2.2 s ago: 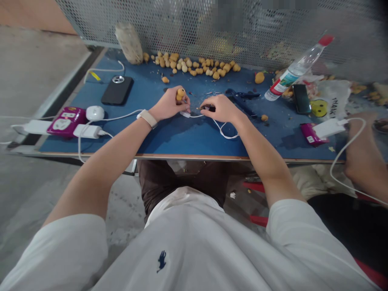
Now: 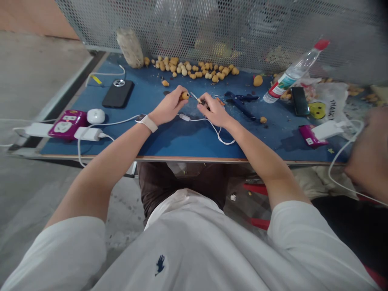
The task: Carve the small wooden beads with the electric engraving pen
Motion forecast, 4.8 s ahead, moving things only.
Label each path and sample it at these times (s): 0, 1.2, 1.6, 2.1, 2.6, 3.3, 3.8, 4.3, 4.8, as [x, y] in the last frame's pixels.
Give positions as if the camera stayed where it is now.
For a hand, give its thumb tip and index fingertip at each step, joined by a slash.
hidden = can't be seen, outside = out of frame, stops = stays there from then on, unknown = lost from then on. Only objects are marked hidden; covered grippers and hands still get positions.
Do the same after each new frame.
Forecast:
right hand: [188, 107]/[191, 103] [192, 105]/[194, 110] stops

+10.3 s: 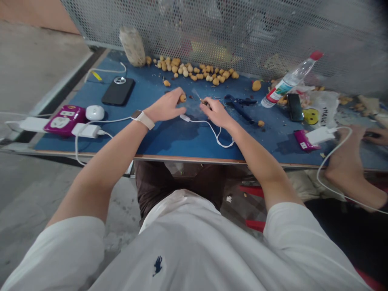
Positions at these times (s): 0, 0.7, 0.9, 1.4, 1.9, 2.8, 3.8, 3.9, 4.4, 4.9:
small tan gourd-shaped wooden bead: [182, 98] [182, 114] [183, 106] [181, 99] [180, 102] [176, 100] [178, 101] [179, 103] [176, 97] [174, 91]
black corded electric engraving pen: [207, 106] [210, 104] [209, 105] [205, 109] [207, 106] [218, 97] [214, 100] [214, 100] [209, 104] [210, 106]
left hand: [182, 109]/[183, 103] [184, 119]/[182, 118] [188, 114]/[186, 108] [186, 98]/[188, 100] [183, 108]/[185, 106] [176, 106]/[180, 103] [184, 105]/[182, 105] [186, 107]/[184, 106] [185, 89]/[181, 98] [176, 77]/[177, 94]
right hand: [198, 104]/[201, 109] [201, 99]/[204, 107] [200, 102]/[202, 109] [194, 108]/[198, 112] [194, 104]/[200, 110] [209, 91]/[206, 98] [205, 94]/[206, 103] [204, 95]/[206, 104] [198, 100]/[202, 107] [197, 106]/[203, 109]

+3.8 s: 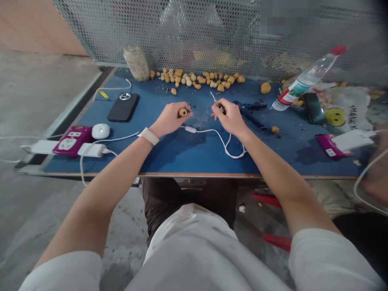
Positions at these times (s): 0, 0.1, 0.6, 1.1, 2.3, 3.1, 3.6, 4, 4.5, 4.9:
small tan gourd-shaped wooden bead: [182, 112] [184, 114] [181, 108] [178, 102] [189, 111] [196, 115] [197, 121] [197, 121] [196, 120] [196, 116]
black corded electric engraving pen: [221, 108] [221, 109] [216, 113] [217, 114] [210, 119] [211, 120] [214, 120] [215, 119] stops
left hand: [189, 115]/[187, 116] [191, 117]/[189, 116] [190, 100]/[186, 109] [180, 89]/[182, 105] [205, 121]/[193, 117] [197, 122]/[194, 118] [199, 128]/[195, 129] [201, 130]/[196, 131] [198, 126]/[194, 127] [197, 124]/[196, 125]
right hand: [211, 104]/[213, 112] [210, 105]/[212, 112] [203, 111]/[208, 116] [203, 115]/[209, 117] [197, 118]/[196, 119] [197, 117]/[193, 115] [199, 122]/[191, 118] [197, 121]/[193, 118] [194, 118]/[199, 119] [194, 114]/[194, 115]

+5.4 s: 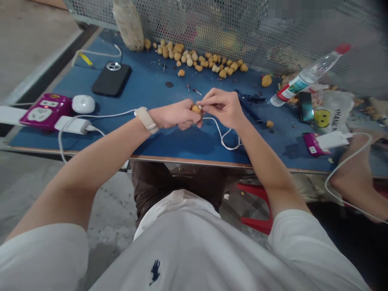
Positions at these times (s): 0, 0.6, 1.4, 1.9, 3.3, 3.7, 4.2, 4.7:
small tan gourd-shaped wooden bead: [196, 109] [193, 113] [195, 121] [199, 124] [207, 118] [215, 111] [262, 102] hidden
left hand: [202, 125]/[195, 125] [195, 129]/[191, 128] [193, 134]/[192, 136] [195, 138]/[192, 138] [220, 113]/[205, 126] [208, 82]/[198, 120] [213, 88]/[196, 120] [209, 98]/[195, 119]
right hand: [197, 109]/[194, 106] [192, 115]/[192, 114] [196, 125]/[195, 122] [199, 128]/[199, 127] [197, 123]/[204, 113] [207, 112]/[200, 106] [253, 90]/[254, 96] [239, 102]/[237, 108]

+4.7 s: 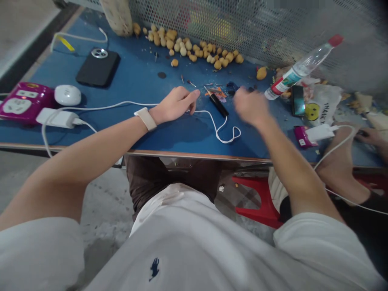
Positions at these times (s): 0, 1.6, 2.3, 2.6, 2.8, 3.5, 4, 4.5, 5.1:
small tan gourd-shaped wooden bead: hidden [198, 88] [179, 84] [173, 81] [173, 82] [174, 86] [177, 89] [176, 82] [173, 89]
black corded electric engraving pen: [218, 105] [218, 105] [218, 92] [214, 90] [215, 90] [217, 109] stops
left hand: [203, 91]/[189, 113] [186, 90]/[189, 88] [177, 90]/[177, 85] [177, 88]/[178, 82] [173, 89]/[167, 81] [173, 94]/[168, 85] [177, 93]/[170, 90] [175, 79]/[168, 74] [184, 94]/[184, 92]
right hand: [233, 95]/[232, 101] [192, 93]/[190, 82] [203, 98]/[208, 88] [204, 95]/[204, 96] [205, 95]/[205, 99] [196, 66]/[191, 69] [188, 78]/[187, 79] [190, 87]/[186, 90] [184, 93]/[192, 90]

